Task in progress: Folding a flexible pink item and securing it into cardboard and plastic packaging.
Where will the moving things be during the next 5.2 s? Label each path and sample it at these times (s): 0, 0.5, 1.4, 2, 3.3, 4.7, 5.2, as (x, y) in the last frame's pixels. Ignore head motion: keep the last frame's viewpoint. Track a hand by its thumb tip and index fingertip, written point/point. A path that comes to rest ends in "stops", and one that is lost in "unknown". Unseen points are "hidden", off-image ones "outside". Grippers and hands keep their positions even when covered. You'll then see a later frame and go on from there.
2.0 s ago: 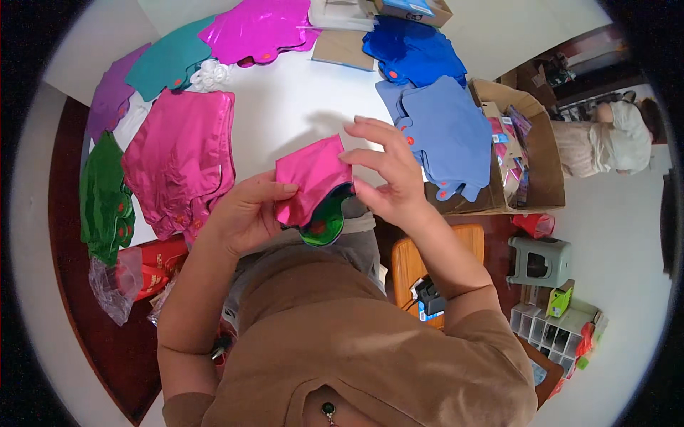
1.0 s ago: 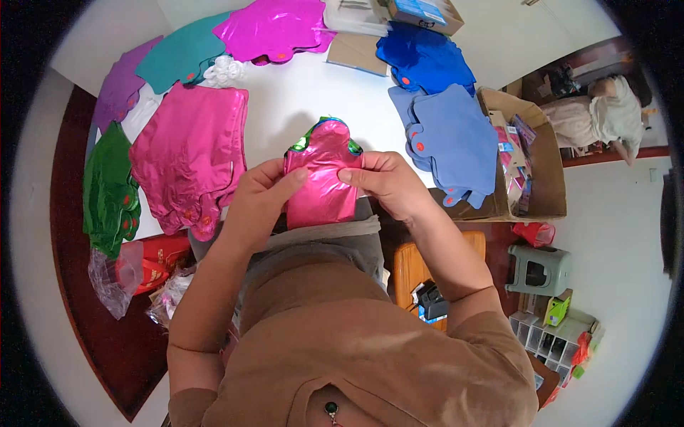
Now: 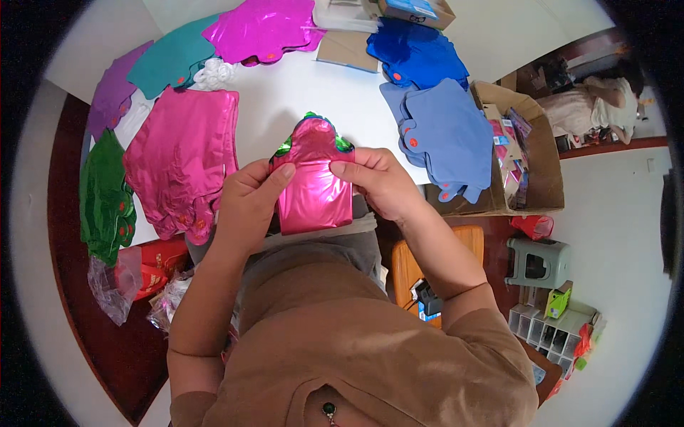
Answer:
folded pink foil balloon bundle: (314, 178) (315, 168) (321, 162) stops
left hand: (289, 167)/(298, 168) (288, 156)/(297, 157) (300, 165)/(311, 151) (297, 163)/(321, 148) stops
right hand: (334, 166)/(323, 168) (330, 147)/(320, 147) (325, 139)/(325, 142) (348, 129)/(362, 127) (345, 184)/(349, 190) (357, 176)/(359, 177) (345, 189)/(370, 186)

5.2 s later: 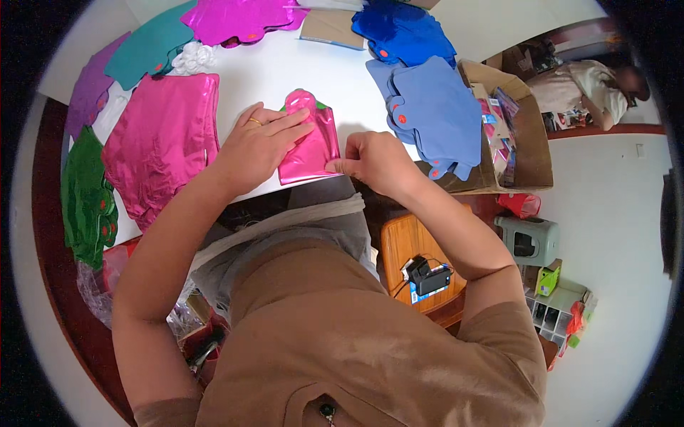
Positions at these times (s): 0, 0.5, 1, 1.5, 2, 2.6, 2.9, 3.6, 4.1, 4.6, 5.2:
folded pink foil balloon bundle: (308, 141) (308, 141) (304, 140) (311, 139) (312, 140) (302, 139) (301, 142) (304, 154) (303, 161) (308, 168) (300, 164)
left hand: (287, 144)/(307, 124) (289, 145)/(307, 125) (294, 151)/(304, 123) (299, 172)/(307, 123) (300, 171)/(301, 118) (295, 168)/(301, 152) (296, 176)/(302, 159) (294, 188)/(295, 164) (302, 202)/(298, 171) (310, 208)/(301, 180) (311, 193)/(306, 177)
right hand: (333, 168)/(359, 165) (337, 161)/(350, 151) (324, 170)/(317, 125) (349, 138)/(362, 137) (324, 142)/(343, 139) (325, 148)/(336, 146) (324, 180)/(317, 178) (350, 152)/(338, 147) (337, 157)/(343, 155) (338, 175)/(329, 169) (328, 157)/(323, 170)

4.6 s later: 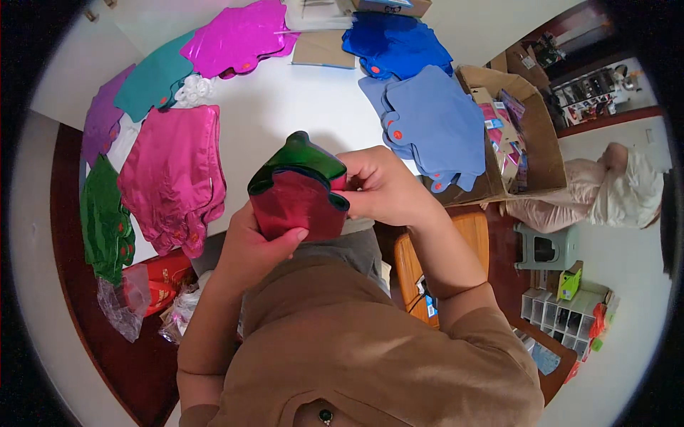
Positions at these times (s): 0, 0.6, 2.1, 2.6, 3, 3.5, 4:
folded pink foil balloon bundle: (298, 194) (291, 191) (289, 186) (286, 186) (286, 185) (285, 185) (296, 189)
left hand: (305, 231)/(296, 205) (303, 218)/(299, 202) (299, 210)/(296, 190) (299, 213)/(296, 189) (300, 213)/(294, 189) (298, 211)/(292, 187) (302, 217)/(301, 196)
right hand: (324, 200)/(316, 194) (315, 183)/(312, 195) (312, 192)/(307, 190) (311, 195)/(298, 197) (314, 181)/(303, 182) (309, 201)/(298, 189) (312, 181)/(309, 186)

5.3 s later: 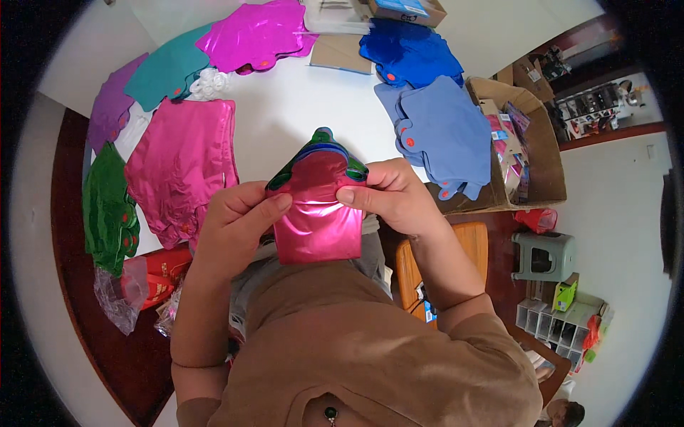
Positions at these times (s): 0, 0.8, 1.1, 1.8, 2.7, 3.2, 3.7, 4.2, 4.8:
folded pink foil balloon bundle: (318, 201) (315, 199) (314, 199) (315, 197) (310, 201) (321, 222) (319, 216) (317, 202) (313, 211)
left hand: (283, 196)/(282, 213) (280, 193)/(279, 212) (282, 190)/(285, 204) (273, 188)/(289, 180) (258, 184)/(274, 159) (259, 202)/(282, 184) (255, 193)/(273, 179) (280, 175)/(277, 162) (278, 187)/(277, 172)
right hand: (340, 194)/(333, 195) (345, 184)/(336, 191) (344, 183)/(335, 190) (346, 182)/(332, 182) (345, 172)/(323, 154) (366, 186)/(344, 179) (357, 175)/(346, 178) (354, 161)/(332, 157) (378, 187)/(346, 139)

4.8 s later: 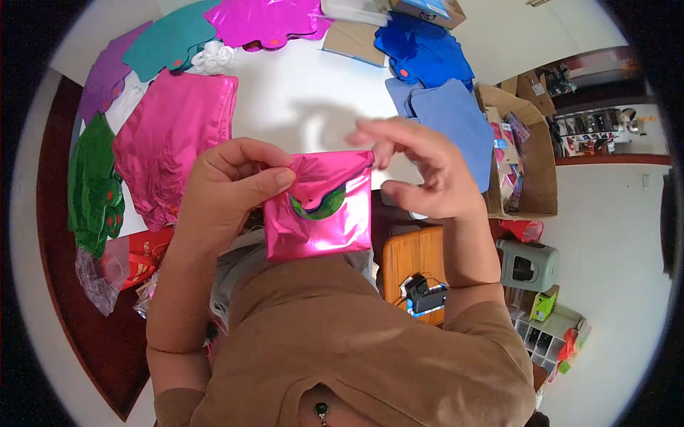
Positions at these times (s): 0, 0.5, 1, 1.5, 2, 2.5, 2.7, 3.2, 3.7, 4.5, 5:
folded pink foil balloon bundle: (318, 205) (315, 217) (335, 142) (327, 146) (327, 149) (340, 151) (356, 142) (436, 102) (463, 105) (375, 124) (355, 148)
cardboard backing card with blue flap: (355, 42) (355, 42) (355, 42) (355, 42) (355, 42) (355, 42) (355, 42) (355, 42) (357, 60) (328, 173) (314, 185)
left hand: (282, 175)/(282, 159) (287, 183)/(289, 168) (273, 170)/(290, 150) (283, 162)/(294, 161) (282, 165)/(294, 167) (296, 170)/(308, 170) (312, 158)/(325, 163) (334, 54)/(343, 34) (331, 65)/(325, 65) (296, 230)/(303, 219) (292, 242)/(290, 223)
right hand: (389, 187)/(363, 132) (353, 194)/(341, 166) (345, 170)/(336, 168) (333, 183)/(326, 179) (332, 185)/(325, 184) (342, 184)/(336, 172) (356, 177)/(349, 164) (431, 125)/(431, 115) (456, 127)/(457, 117) (378, 149)/(372, 138) (357, 174)/(353, 163)

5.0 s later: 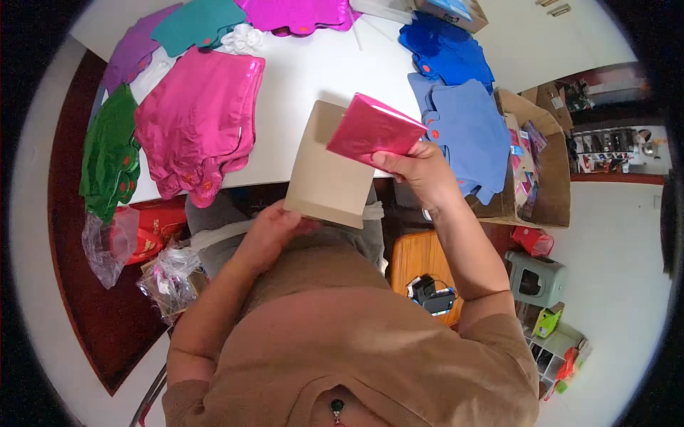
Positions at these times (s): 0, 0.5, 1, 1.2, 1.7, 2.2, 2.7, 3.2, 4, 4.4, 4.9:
folded pink foil balloon bundle: (375, 132) (429, 135) (433, 106) (425, 104) (345, 124) (333, 165) (326, 187) (316, 177) (316, 174) (311, 181) (313, 171)
cardboard backing card with blue flap: (332, 167) (339, 135) (344, 91) (343, 111) (329, 121) (323, 174) (321, 159) stops
left hand: (305, 222)/(304, 204) (303, 187)/(313, 171) (325, 136)/(314, 132) (335, 164)/(328, 132) (300, 175)/(305, 165) (301, 226)/(295, 204) (317, 215)/(324, 207) (304, 200)/(311, 199) (304, 192)/(313, 188) stops
right hand: (376, 158)/(372, 147) (423, 157)/(429, 152) (427, 127)/(430, 125) (420, 126)/(421, 123) (353, 146)/(349, 139) (337, 186)/(335, 179) (331, 206)/(325, 201) (336, 199)/(336, 190) (329, 167)/(327, 150) (314, 196)/(295, 154) (323, 180)/(304, 131)

